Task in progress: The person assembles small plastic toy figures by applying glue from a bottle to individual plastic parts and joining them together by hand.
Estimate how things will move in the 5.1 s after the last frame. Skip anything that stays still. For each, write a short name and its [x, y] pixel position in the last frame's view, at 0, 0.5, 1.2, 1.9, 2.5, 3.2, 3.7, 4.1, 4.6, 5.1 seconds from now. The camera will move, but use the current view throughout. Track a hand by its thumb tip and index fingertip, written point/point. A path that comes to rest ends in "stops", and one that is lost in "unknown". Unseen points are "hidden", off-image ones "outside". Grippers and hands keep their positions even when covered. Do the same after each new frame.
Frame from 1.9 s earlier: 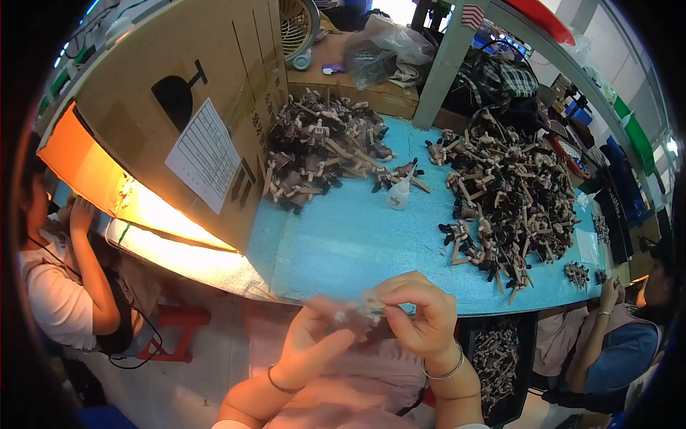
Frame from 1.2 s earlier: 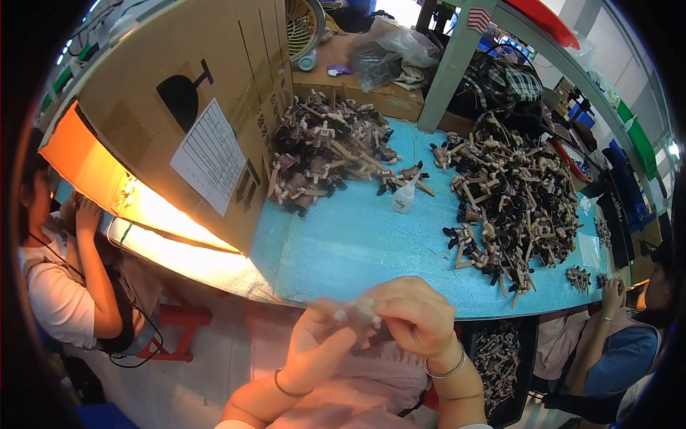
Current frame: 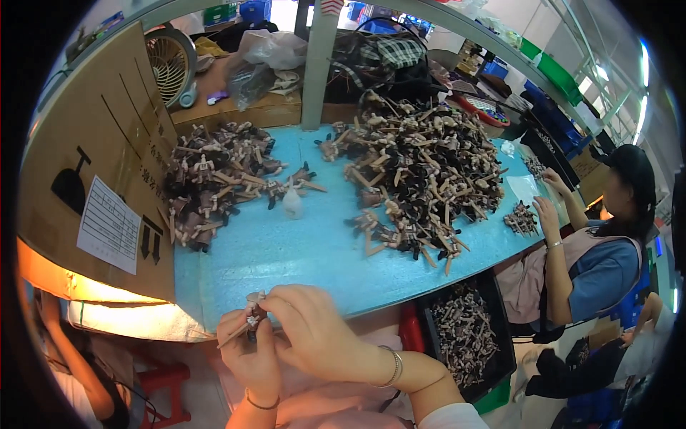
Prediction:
toy figure with sword: [255, 313] [322, 305] [334, 314] [330, 314] [324, 337] [339, 322] [334, 318] [332, 323] [333, 321] [338, 320]
toy figure with sword: hidden hidden hidden hidden hidden hidden hidden [432, 223] [413, 247] [404, 255]
left hand: [267, 325]/[248, 315] [290, 329]/[286, 302] [317, 328]/[307, 299] [343, 346]/[320, 292] [323, 365]/[312, 320] [350, 348]/[332, 304] [342, 341]/[328, 302] [341, 346]/[324, 307] [340, 343]/[324, 303] [345, 345]/[330, 305]
right hand: [277, 332]/[267, 302] [318, 344]/[317, 290] [351, 341]/[322, 293] [338, 330]/[319, 300] [339, 364]/[330, 305] [410, 286]/[422, 243] [415, 215]/[428, 219] [424, 217]/[433, 220] [420, 262]/[434, 250] [413, 275]/[428, 259]

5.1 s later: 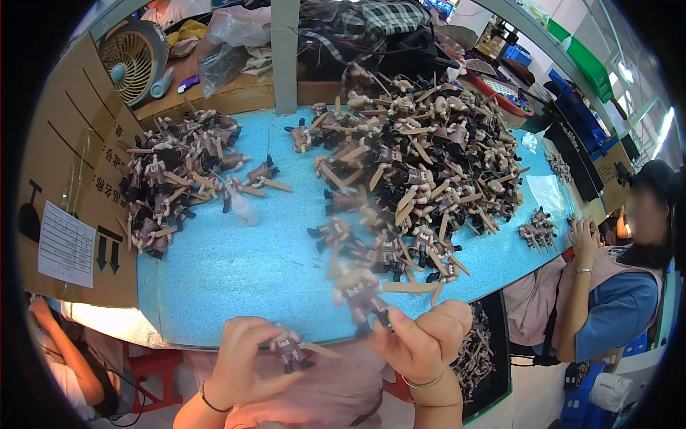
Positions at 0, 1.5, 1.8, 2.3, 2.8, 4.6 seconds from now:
toy figure with sword: [288, 349] [276, 348] [299, 341] [287, 356] [217, 352] hidden
toy figure with sword: [361, 295] [423, 218] hidden hidden hidden hidden
left hand: [297, 375]/[279, 333] [285, 372]/[265, 332] [303, 364]/[276, 313] [296, 386]/[270, 323] [227, 401]/[216, 322] [164, 256]/[146, 240]
right hand: [373, 320]/[392, 307] [419, 248]/[431, 236] [399, 301]/[399, 282] [320, 357]/[313, 339] [304, 377]/[300, 359] [250, 216]/[261, 192]

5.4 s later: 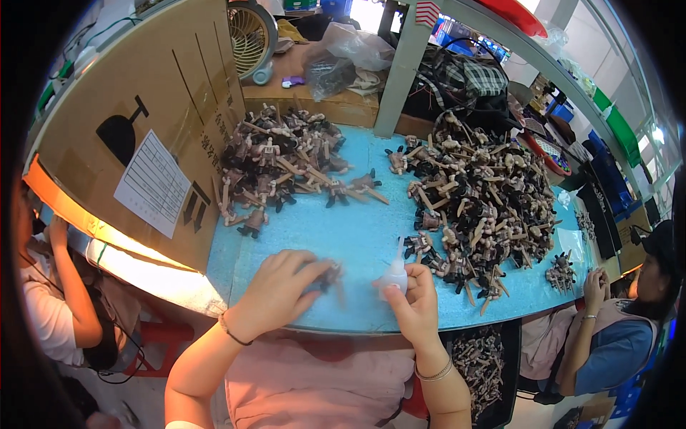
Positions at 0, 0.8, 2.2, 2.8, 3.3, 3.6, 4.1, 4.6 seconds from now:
white glue bottle: [394, 279] [407, 285] [419, 394] [400, 394] stops
toy figure with sword: [327, 277] [312, 267] [284, 329] [285, 328] [280, 327] [282, 328] [278, 327] [277, 325]
left hand: [316, 296]/[325, 264] [307, 278]/[312, 258] [282, 332]/[263, 334] [277, 329]/[264, 334] [271, 329]/[257, 332] [274, 329]/[259, 333] [276, 328]/[256, 329] [280, 331]/[255, 323]
right hand: [385, 287]/[397, 273] [403, 291]/[410, 277] [409, 417]/[412, 388] [369, 426]/[398, 382] [379, 415]/[407, 390] [374, 395]/[402, 386] [379, 397]/[412, 390] [383, 411]/[405, 389]

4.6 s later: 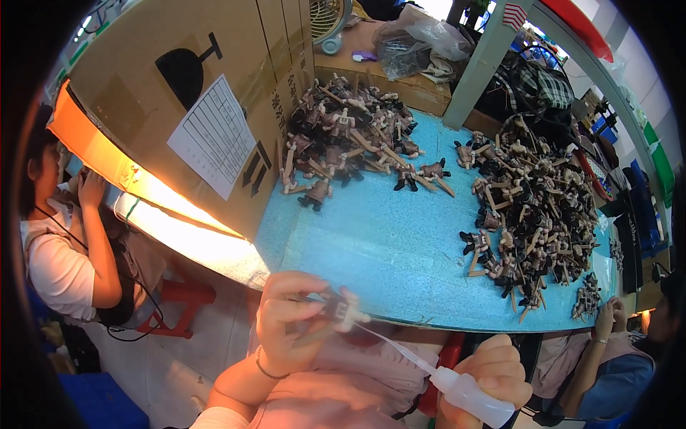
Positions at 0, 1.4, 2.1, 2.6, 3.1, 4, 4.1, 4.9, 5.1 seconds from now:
white glue bottle: [472, 396] [471, 388] [422, 209] hidden hidden [420, 195] stops
toy figure with sword: [338, 310] [343, 318] [286, 299] [178, 281] [148, 299] [338, 325] [342, 324] [336, 310] [333, 305]
small beige plastic part: hidden hidden hidden [185, 172] [208, 200] [329, 313] [336, 315] [329, 301] [324, 295]
left hand: [337, 315]/[316, 306] [342, 324]/[318, 313] [296, 309]/[268, 297] [191, 288]/[175, 283] [155, 311]/[144, 298] [317, 336]/[331, 317] [321, 336]/[334, 317] [336, 331]/[329, 304] [339, 320]/[322, 297]
right hand: [450, 411]/[467, 389] [448, 425]/[487, 370] [420, 214]/[429, 200] [241, 294]/[228, 289] [221, 165]/[225, 160] [360, 312]/[360, 296] [362, 313]/[364, 297] [366, 311]/[359, 304] [367, 316]/[369, 305]

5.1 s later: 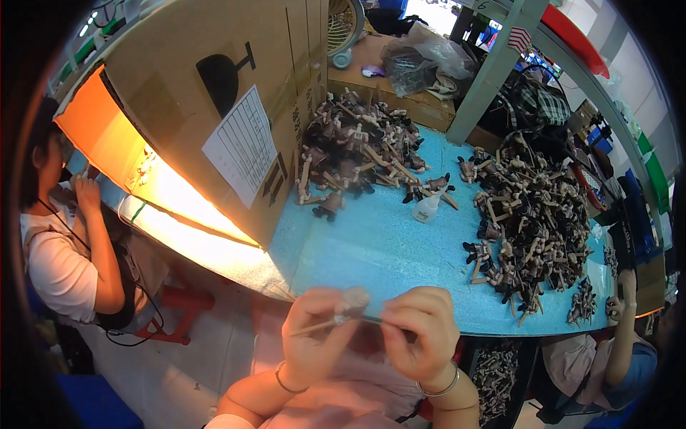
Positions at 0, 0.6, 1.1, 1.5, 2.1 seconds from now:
toy figure with sword: [352, 309] [358, 299] [417, 323] [418, 324] [414, 309]
small beige plastic part: [356, 297] [364, 285] hidden hidden hidden
left hand: [354, 324]/[340, 302] [363, 310]/[354, 295] [388, 321]/[400, 296] [401, 331]/[402, 301] [421, 343]/[408, 282]
right hand: [384, 318]/[389, 307] [367, 324]/[369, 294] [410, 368]/[419, 295] [409, 366]/[414, 295] [412, 336]/[412, 285]

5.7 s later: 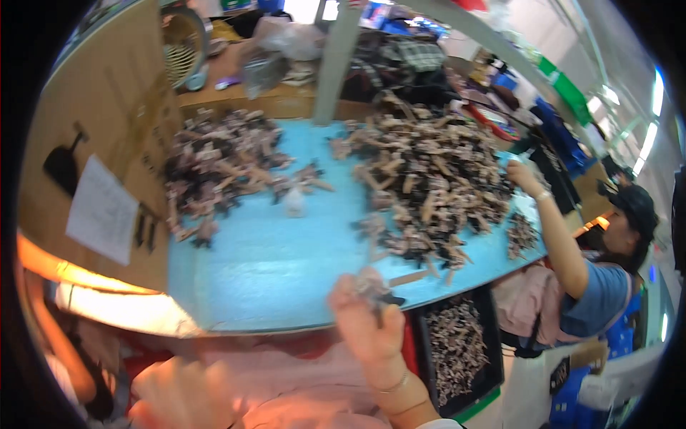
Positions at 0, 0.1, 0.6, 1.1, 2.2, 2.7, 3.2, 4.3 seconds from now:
toy figure with sword: [373, 291] [370, 299] [351, 317] [383, 352] [361, 311] [359, 307] [371, 335] [366, 332]
left hand: [154, 396]/[175, 414] [172, 370]/[206, 395] [220, 355]/[238, 369] [280, 334]/[252, 310] [274, 335]/[242, 352] [269, 342]/[246, 363] [281, 329]/[241, 299] [309, 342]/[301, 316]
right hand: [397, 311]/[374, 279] [390, 316]/[360, 274] [380, 348]/[335, 289] [411, 390]/[367, 324] [406, 301]/[336, 289] [400, 296]/[332, 283] [412, 360]/[356, 302] [378, 369]/[359, 296]

